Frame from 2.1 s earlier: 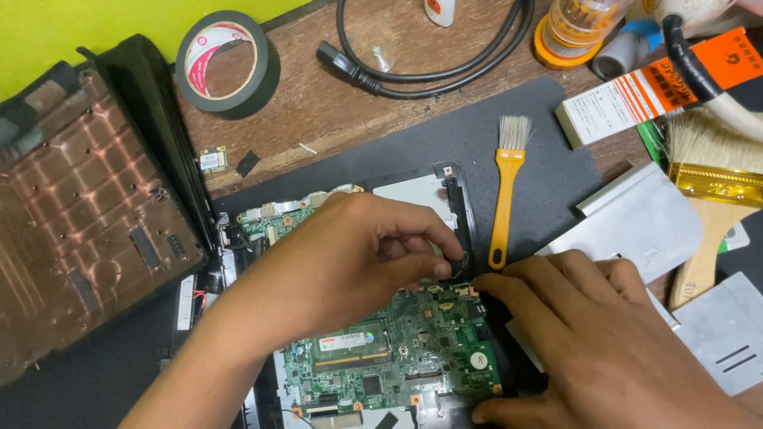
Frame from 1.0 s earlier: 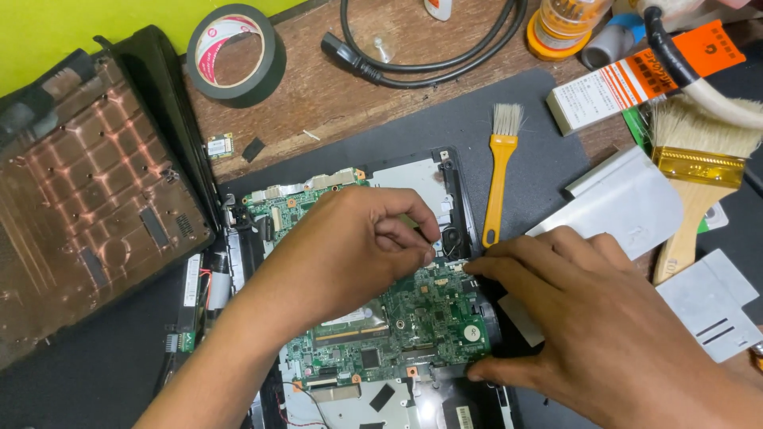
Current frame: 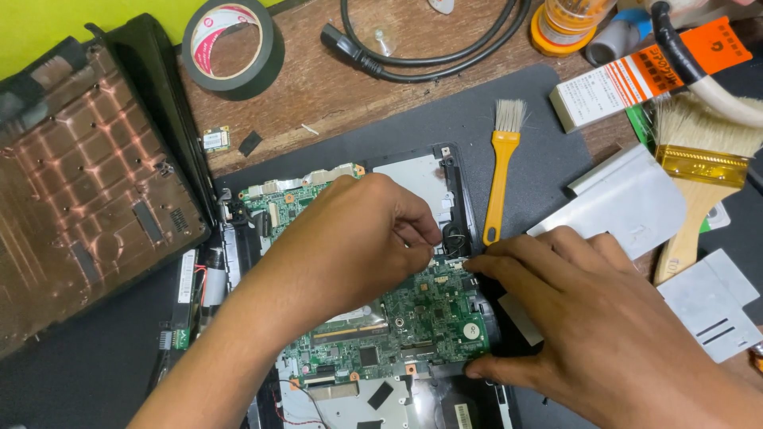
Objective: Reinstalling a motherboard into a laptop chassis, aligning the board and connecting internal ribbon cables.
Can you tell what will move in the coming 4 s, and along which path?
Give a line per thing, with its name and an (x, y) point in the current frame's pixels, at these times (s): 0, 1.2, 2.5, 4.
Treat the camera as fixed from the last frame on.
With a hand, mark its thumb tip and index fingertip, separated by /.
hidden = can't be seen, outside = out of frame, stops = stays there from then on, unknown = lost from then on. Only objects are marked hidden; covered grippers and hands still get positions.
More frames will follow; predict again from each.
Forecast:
black laptop speaker bar: (455, 205) (455, 205) (464, 200) (470, 195)
left hand: (416, 251)/(434, 263) (414, 242)/(425, 261) (449, 239)/(452, 245) (422, 244)/(459, 265)
right hand: (468, 377)/(467, 270) (468, 376)/(469, 268) (458, 321)/(456, 240) (468, 371)/(470, 261)

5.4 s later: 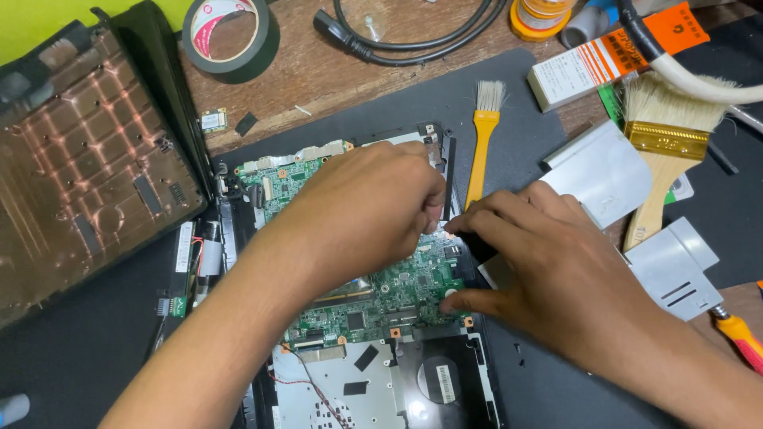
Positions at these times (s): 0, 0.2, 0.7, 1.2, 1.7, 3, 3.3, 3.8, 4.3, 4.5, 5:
black laptop speaker bar: (449, 179) (450, 177) hidden hidden hidden hidden hidden hidden (393, 179) (391, 180) (402, 179)
left hand: (401, 207)/(423, 233) (399, 200)/(408, 218) (429, 219)/(423, 218) (428, 230)/(440, 232) (415, 225)/(427, 235) (415, 228)/(422, 243) (409, 219)/(433, 231) (411, 231)/(422, 240) (404, 229)/(429, 234) (429, 239)/(436, 227) (408, 235)/(424, 227)
right hand: (445, 315)/(449, 233) (448, 286)/(450, 232) (453, 327)/(456, 243) (450, 324)/(451, 239) (454, 310)/(453, 243) stops

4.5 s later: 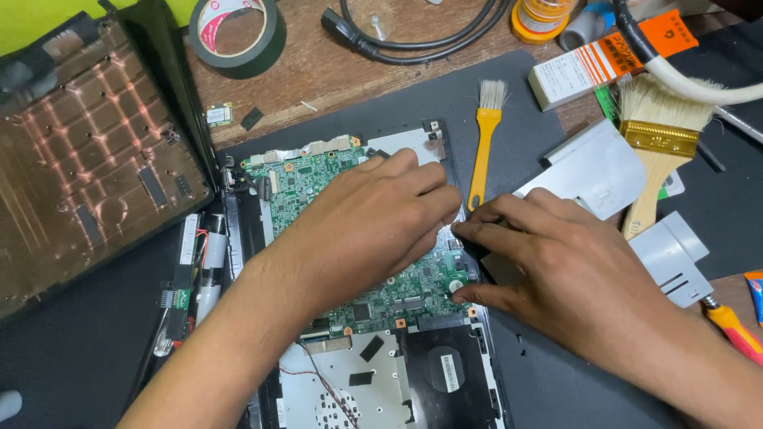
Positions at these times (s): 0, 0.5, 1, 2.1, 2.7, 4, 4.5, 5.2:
left hand: (434, 229)/(441, 217) (414, 225)/(429, 218) (412, 209)/(406, 227) (405, 228)/(416, 224) (364, 207)/(440, 207) (396, 208)/(418, 204) (407, 224)/(406, 222) (389, 226)/(412, 209)
right hand: (456, 304)/(457, 232) (458, 301)/(453, 229) (457, 301)/(455, 226) (456, 301)/(454, 231) (456, 302)/(457, 235) (455, 300)/(456, 232) (456, 297)/(456, 232) (455, 283)/(457, 229)

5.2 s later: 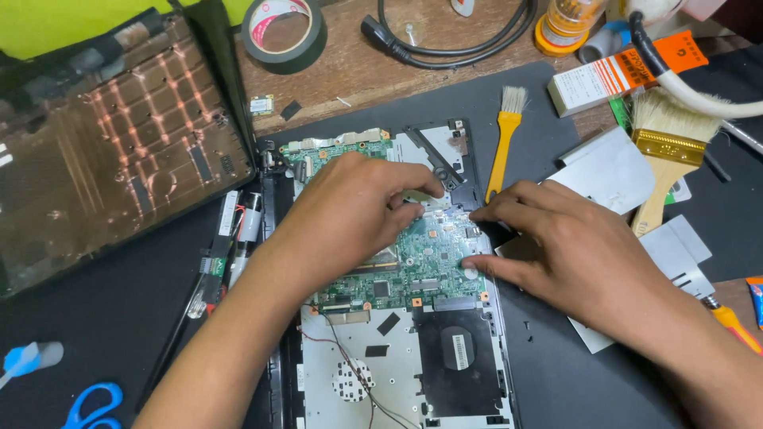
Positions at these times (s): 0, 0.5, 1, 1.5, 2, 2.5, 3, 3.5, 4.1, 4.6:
green laptop motherboard: (379, 229) (369, 233) (369, 233) (369, 233) (369, 231) (361, 232) stops
left hand: (413, 211)/(436, 197) (295, 312)/(300, 297) (288, 324)/(290, 308) (261, 312)/(274, 289) (280, 319)/(286, 296) (287, 330)/(295, 312) (300, 324)/(305, 293) (298, 322)/(297, 284) (295, 325)/(296, 290) (296, 322)/(300, 297)
right hand: (471, 268)/(475, 220) (477, 205)/(442, 175) (453, 190)/(449, 187) (437, 289)/(430, 215) (434, 323)/(405, 213) (431, 324)/(412, 212) (469, 246)/(462, 222) (441, 325)/(417, 220) stops

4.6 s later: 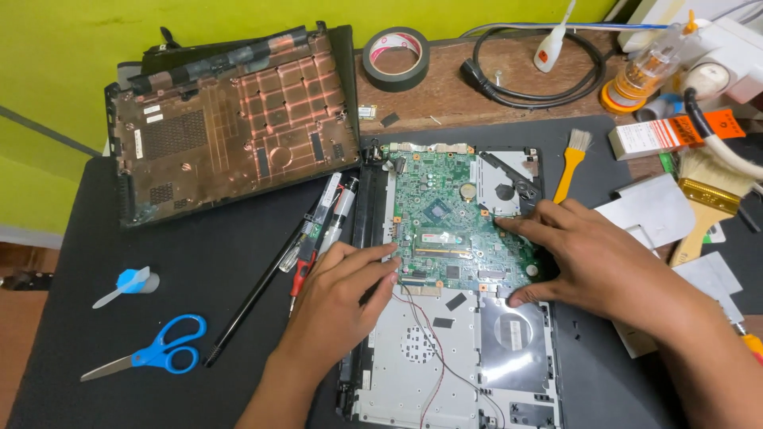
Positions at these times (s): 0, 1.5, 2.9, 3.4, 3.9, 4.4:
small yellow paintbrush: (570, 166) (570, 166) (579, 179) (544, 231) (303, 157) (381, 195)
left hand: (394, 280)/(400, 260) (292, 200)/(283, 221) (417, 293)/(425, 278) (515, 295)/(516, 218) (325, 152)/(299, 144) (403, 205)/(384, 195)
right hand: (511, 307)/(499, 221) (520, 307)/(501, 220) (588, 194)/(575, 190) (549, 237)/(568, 201) (513, 290)/(502, 271) (514, 299)/(491, 275)

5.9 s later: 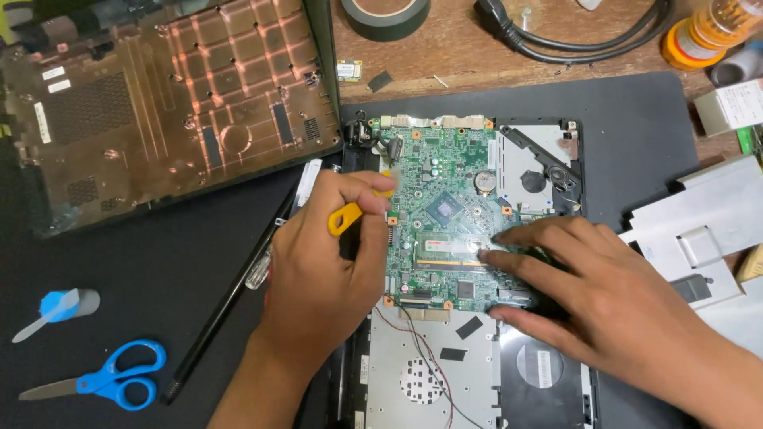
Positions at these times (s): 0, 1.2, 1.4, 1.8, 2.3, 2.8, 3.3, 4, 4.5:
small yellow paintbrush: (361, 205) (344, 203) (347, 203) (368, 206) (369, 201) (374, 211) (360, 202) (350, 187) (376, 165)
left hand: (371, 208)/(374, 208) (346, 201)/(352, 202) (358, 199)/(354, 197) (379, 209)/(370, 211) (371, 207)/(374, 205) (375, 213)/(384, 220) (365, 202)/(365, 208) (352, 186)/(355, 186) (364, 186)/(381, 180)
right hand: (497, 318)/(485, 255) (492, 319)/(480, 250) (493, 322)/(484, 263) (495, 320)/(484, 255) (500, 320)/(489, 273) (506, 328)/(485, 267) (500, 317)/(483, 253) (493, 330)/(484, 244) (498, 323)/(487, 248)

